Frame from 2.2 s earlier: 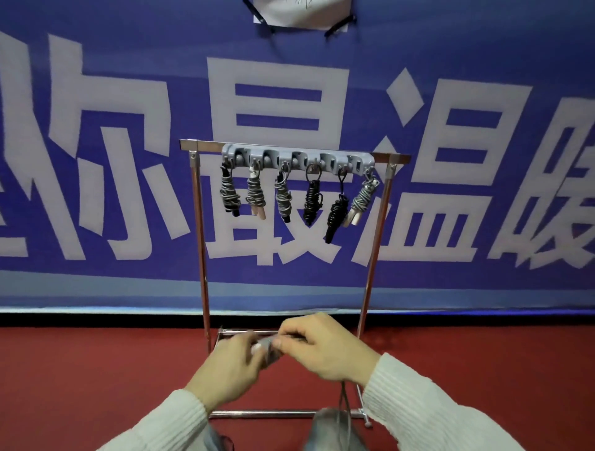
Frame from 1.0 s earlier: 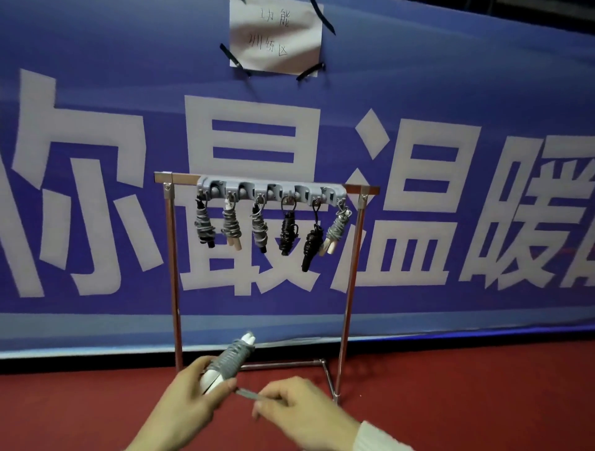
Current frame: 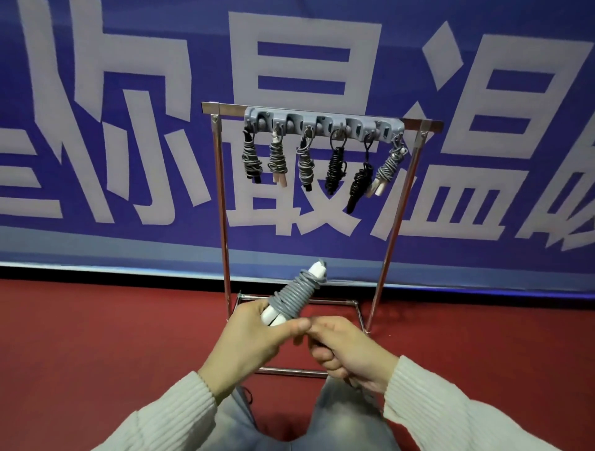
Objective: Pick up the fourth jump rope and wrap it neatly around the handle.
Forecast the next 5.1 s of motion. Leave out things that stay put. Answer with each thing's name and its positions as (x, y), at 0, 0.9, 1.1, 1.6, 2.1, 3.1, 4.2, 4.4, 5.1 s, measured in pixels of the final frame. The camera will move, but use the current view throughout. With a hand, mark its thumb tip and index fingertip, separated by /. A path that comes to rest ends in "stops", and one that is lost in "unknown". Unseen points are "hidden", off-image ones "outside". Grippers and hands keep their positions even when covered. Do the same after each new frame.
gray jump rope with white handles: (294, 296) (338, 351) (320, 314) (300, 328) (336, 362) (309, 304) (275, 299) (303, 351) (307, 324)
left hand: (308, 321)/(289, 325) (343, 387)/(321, 357) (337, 355)/(323, 332) (308, 348)/(292, 326) (328, 412)/(321, 394) (297, 292)/(291, 310) (278, 289)/(279, 289) (313, 334)/(315, 341) (302, 312)/(313, 288)
right hand: (302, 321)/(299, 343) (296, 314)/(308, 320) (296, 311)/(308, 330) (317, 342)/(321, 348) (302, 335)/(311, 337) (308, 328)/(296, 328) (309, 321)/(309, 335) (310, 350)/(317, 349) (320, 307)/(313, 300)

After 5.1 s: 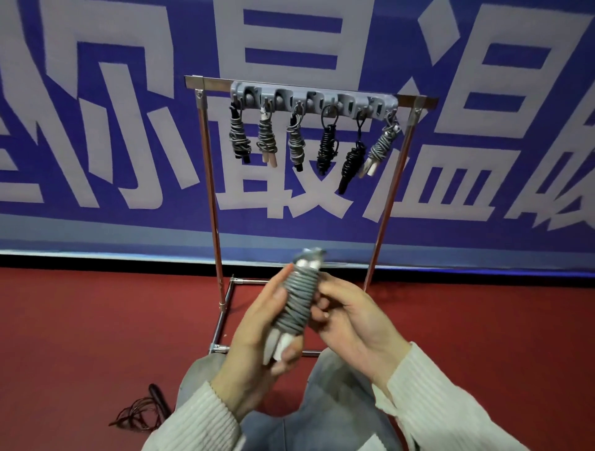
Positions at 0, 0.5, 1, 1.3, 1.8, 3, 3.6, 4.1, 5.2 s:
gray jump rope with white handles: (297, 303) (284, 307) (290, 304) (291, 310) (296, 325) (291, 315) (289, 316) (286, 325) (290, 330)
left hand: (292, 291)/(303, 267) (284, 291)/(293, 272) (281, 291)/(281, 260) (283, 290)/(290, 284) (284, 296)/(290, 281) (286, 306)/(289, 286) (282, 289)/(286, 284) (275, 297)/(280, 297) (279, 307)/(282, 305)
right hand: (310, 286)/(303, 279) (308, 295)/(296, 290) (303, 296)/(298, 286) (303, 306)/(303, 289) (296, 303)/(303, 283) (303, 297)/(297, 289) (292, 299)/(288, 287) (290, 306)/(289, 292) (294, 304)/(295, 294)

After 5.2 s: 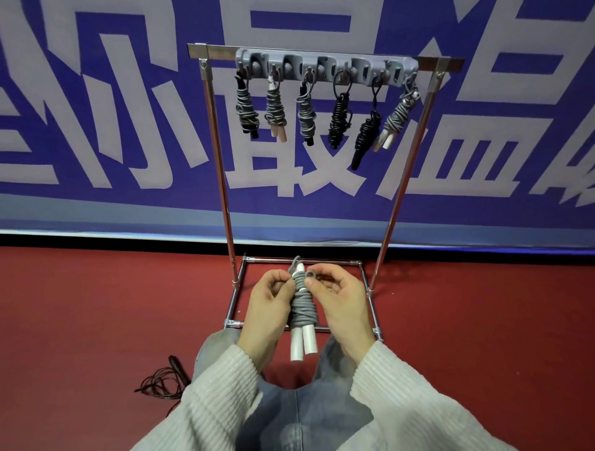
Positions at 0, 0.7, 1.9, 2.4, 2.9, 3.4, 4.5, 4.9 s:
gray jump rope with white handles: (302, 307) (311, 305) (299, 301) (283, 275) (301, 291) (299, 298) (297, 284) (294, 277)
left hand: (291, 284)/(293, 283) (301, 275)/(306, 279) (304, 287)/(296, 260) (290, 271)/(286, 246) (297, 266)/(307, 256) (287, 265)/(287, 268) (294, 280)/(296, 278) (296, 284)/(298, 274)
right hand: (306, 281)/(307, 271) (319, 284)/(313, 277) (301, 273)/(302, 271) (318, 264)/(315, 265) (308, 259)/(316, 259) (304, 270)/(302, 266) (303, 282)/(297, 273) (297, 285)/(294, 278)

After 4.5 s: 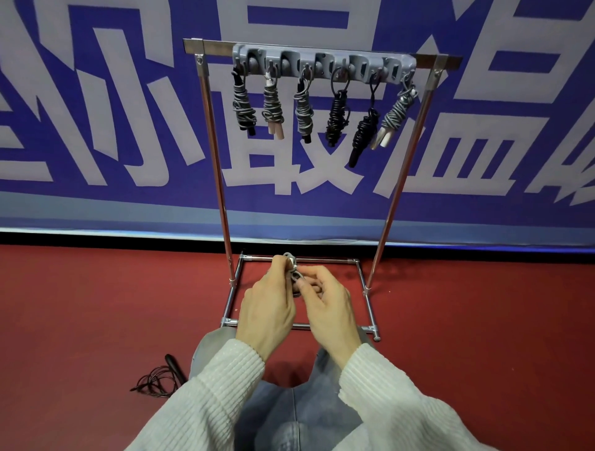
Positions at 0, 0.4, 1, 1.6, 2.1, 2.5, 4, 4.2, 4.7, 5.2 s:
gray jump rope with white handles: (295, 283) (292, 276) (294, 276) (295, 275) (289, 282) (288, 280) (285, 312) (281, 317) (296, 307) (302, 272)
left hand: (291, 278)/(293, 276) (294, 283)/(296, 272) (290, 273)/(291, 268) (292, 274)/(292, 276) (287, 277)/(282, 277) (292, 276)/(286, 276) (292, 317)/(297, 314) (288, 322)/(296, 313) (292, 296)/(271, 254) (301, 238)/(296, 224)
right hand: (300, 281)/(295, 272) (295, 283)/(292, 277) (300, 278)/(297, 271) (299, 278)/(297, 273) (296, 284)/(299, 277) (302, 278)/(306, 272) (293, 298)/(300, 309) (287, 305)/(300, 313) (288, 264)/(292, 272) (299, 222)/(299, 229)

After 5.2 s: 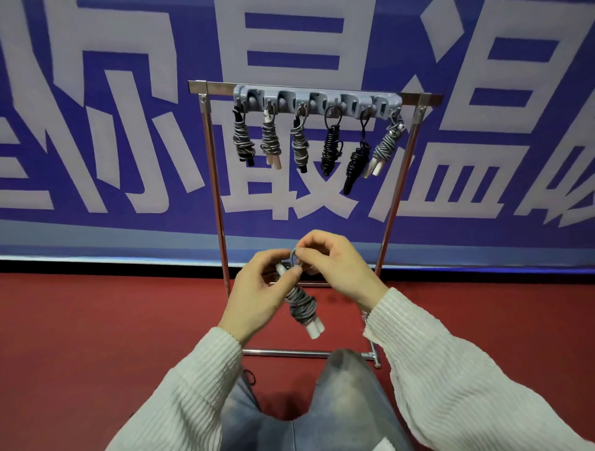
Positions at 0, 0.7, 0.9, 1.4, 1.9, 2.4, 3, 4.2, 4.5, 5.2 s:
gray jump rope with white handles: (299, 299) (299, 294) (293, 269) (301, 292) (295, 299) (291, 298) (292, 308) (287, 293) (292, 281) (308, 272)
left hand: (299, 267)/(294, 252) (305, 257)/(297, 241) (305, 256)/(309, 249) (292, 268)/(299, 267) (285, 245)/(295, 256) (275, 235)/(305, 263) (292, 248)/(302, 266) (284, 246)/(305, 238) (299, 249)/(297, 237) (302, 235)/(303, 234)
right hand: (297, 250)/(296, 257) (299, 239)/(292, 241) (298, 244)/(292, 244) (296, 260)/(301, 256) (316, 247)/(305, 240) (303, 253)/(302, 254) (298, 271)/(301, 264) (312, 245)/(307, 246) (312, 246)/(301, 244) (311, 234)/(310, 235)

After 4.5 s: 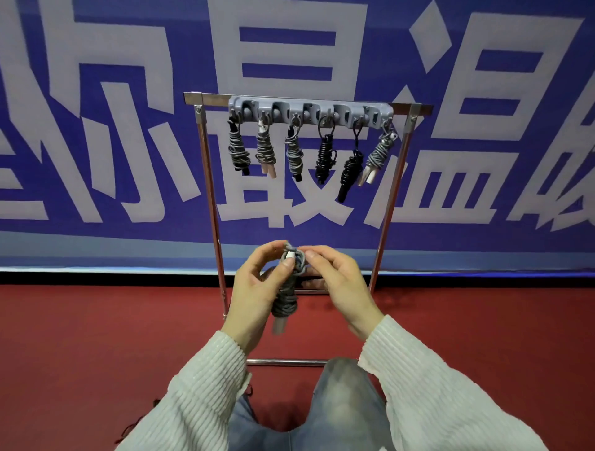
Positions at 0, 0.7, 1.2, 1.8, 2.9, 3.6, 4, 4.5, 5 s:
gray jump rope with white handles: (286, 290) (302, 281) (319, 234) (348, 179) (231, 144) (240, 146) stops
left hand: (293, 258)/(291, 246) (297, 244)/(297, 243) (313, 191)/(317, 194) (345, 140)/(354, 135) (219, 104)/(229, 108) (230, 118)/(233, 114) (225, 125)/(221, 120) (215, 129)/(219, 130) (226, 173)/(235, 177)
right hand: (306, 254)/(296, 252) (305, 243)/(304, 243) (320, 190)/(317, 196) (359, 142)/(355, 144) (235, 105)/(234, 112) (244, 121)/(241, 119) (250, 133)/(244, 129) (252, 141)/(246, 139) (241, 174)/(234, 173)

